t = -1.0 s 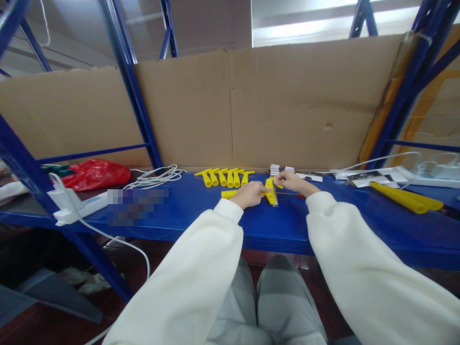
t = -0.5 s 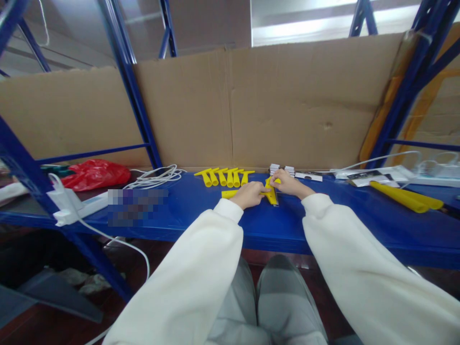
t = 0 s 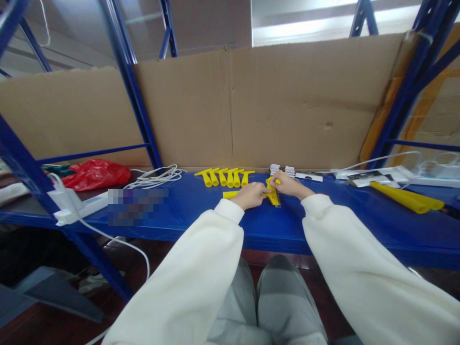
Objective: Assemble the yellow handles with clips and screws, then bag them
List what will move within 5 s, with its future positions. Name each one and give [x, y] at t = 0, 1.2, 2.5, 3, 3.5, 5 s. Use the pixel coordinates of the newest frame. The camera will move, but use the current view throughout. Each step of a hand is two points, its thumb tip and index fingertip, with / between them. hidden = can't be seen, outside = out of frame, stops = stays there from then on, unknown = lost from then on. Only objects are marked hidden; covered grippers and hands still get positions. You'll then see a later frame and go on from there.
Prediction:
left hand: [263, 195]/[272, 192] [262, 195]/[271, 193] [263, 194]/[272, 192] [261, 191]/[270, 191] [263, 190]/[268, 191] [257, 186]/[262, 175]

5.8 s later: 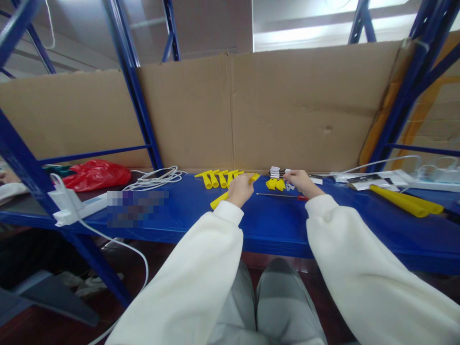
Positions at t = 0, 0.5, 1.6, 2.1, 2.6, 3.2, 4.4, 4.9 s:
yellow T-shaped scraper handle: [234, 192] [235, 191] [246, 192] [249, 200] stops
left hand: [252, 179]/[254, 176] [252, 180]/[255, 177] [250, 174]/[249, 174] [259, 191]/[261, 188] [261, 192]/[262, 189] [264, 192]/[262, 189] [265, 189]/[265, 185] [263, 187]/[262, 184]
right hand: [284, 177]/[282, 180] [297, 188]/[289, 188] [295, 189]/[291, 191] [291, 189]/[289, 191] [268, 185]/[268, 188] [266, 187]/[267, 190] [265, 185]/[268, 184] [264, 178]/[266, 182]

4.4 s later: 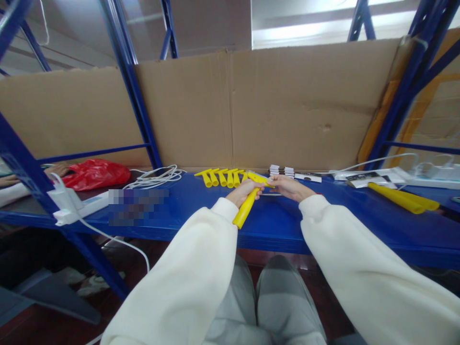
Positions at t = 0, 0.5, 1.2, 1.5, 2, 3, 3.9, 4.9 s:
yellow T-shaped scraper handle: [250, 198] [250, 198] [241, 198] stops
red-handled screwdriver: [293, 196] [293, 196] [291, 195] [291, 195] [291, 189] [291, 189] [288, 187] [286, 188]
left hand: [265, 187]/[264, 183] [263, 185]/[261, 182] [251, 189]/[250, 186] [252, 189]/[249, 186] [250, 190]/[250, 186] [251, 191]/[252, 187] [252, 190]/[251, 187] [246, 191]/[247, 192]
right hand: [265, 183]/[268, 182] [264, 177]/[266, 180] [293, 200]/[297, 199] [294, 198]/[298, 196] [293, 194]/[299, 192] [295, 193]/[299, 191] [295, 187]/[292, 188] [292, 190]/[291, 185]

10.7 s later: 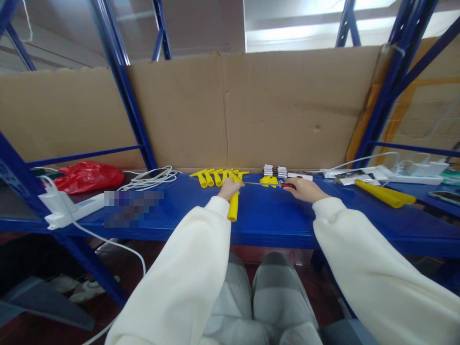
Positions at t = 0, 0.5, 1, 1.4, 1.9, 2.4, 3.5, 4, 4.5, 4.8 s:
yellow T-shaped scraper handle: [234, 197] [237, 196] [236, 198] [236, 197] [236, 197] [235, 192] [244, 189] stops
red-handled screwdriver: [280, 185] [280, 185] [280, 187] [280, 187] [280, 187] [289, 192] stops
left hand: [243, 186]/[243, 186] [244, 192]/[244, 189] [244, 195]/[246, 193] [243, 190]/[244, 193] [243, 190]/[244, 190] [241, 181]/[241, 174] [247, 189]/[263, 181] [249, 191]/[260, 182] stops
right hand: [285, 187]/[284, 186] [284, 187]/[285, 187] [285, 189]/[285, 188] [284, 189]/[284, 187] [283, 191]/[284, 191] [293, 193]/[292, 193] [283, 179]/[277, 179] [285, 186]/[276, 187] [281, 186]/[280, 189] [281, 188]/[281, 189]

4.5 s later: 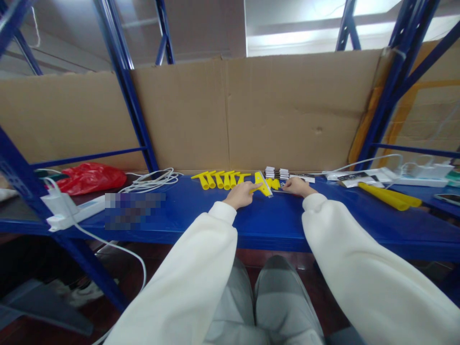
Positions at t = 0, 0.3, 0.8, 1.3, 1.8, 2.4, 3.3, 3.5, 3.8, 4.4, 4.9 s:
left hand: [250, 194]/[261, 184] [249, 194]/[262, 184] [250, 194]/[261, 184] [250, 193]/[261, 184] [250, 193]/[261, 183] [250, 191]/[261, 183] [252, 189]/[262, 180] [249, 179]/[251, 166] [253, 187]/[252, 176] [253, 184]/[252, 174] [257, 187]/[257, 175]
right hand: [282, 188]/[282, 191] [283, 190]/[283, 191] [266, 182]/[267, 185] [262, 185]/[264, 187] [262, 186]/[262, 188] [262, 180]/[263, 171] [276, 177]/[272, 179] [293, 179]/[290, 180] [290, 185]/[286, 185] [290, 188]/[287, 189] [289, 188]/[286, 189]

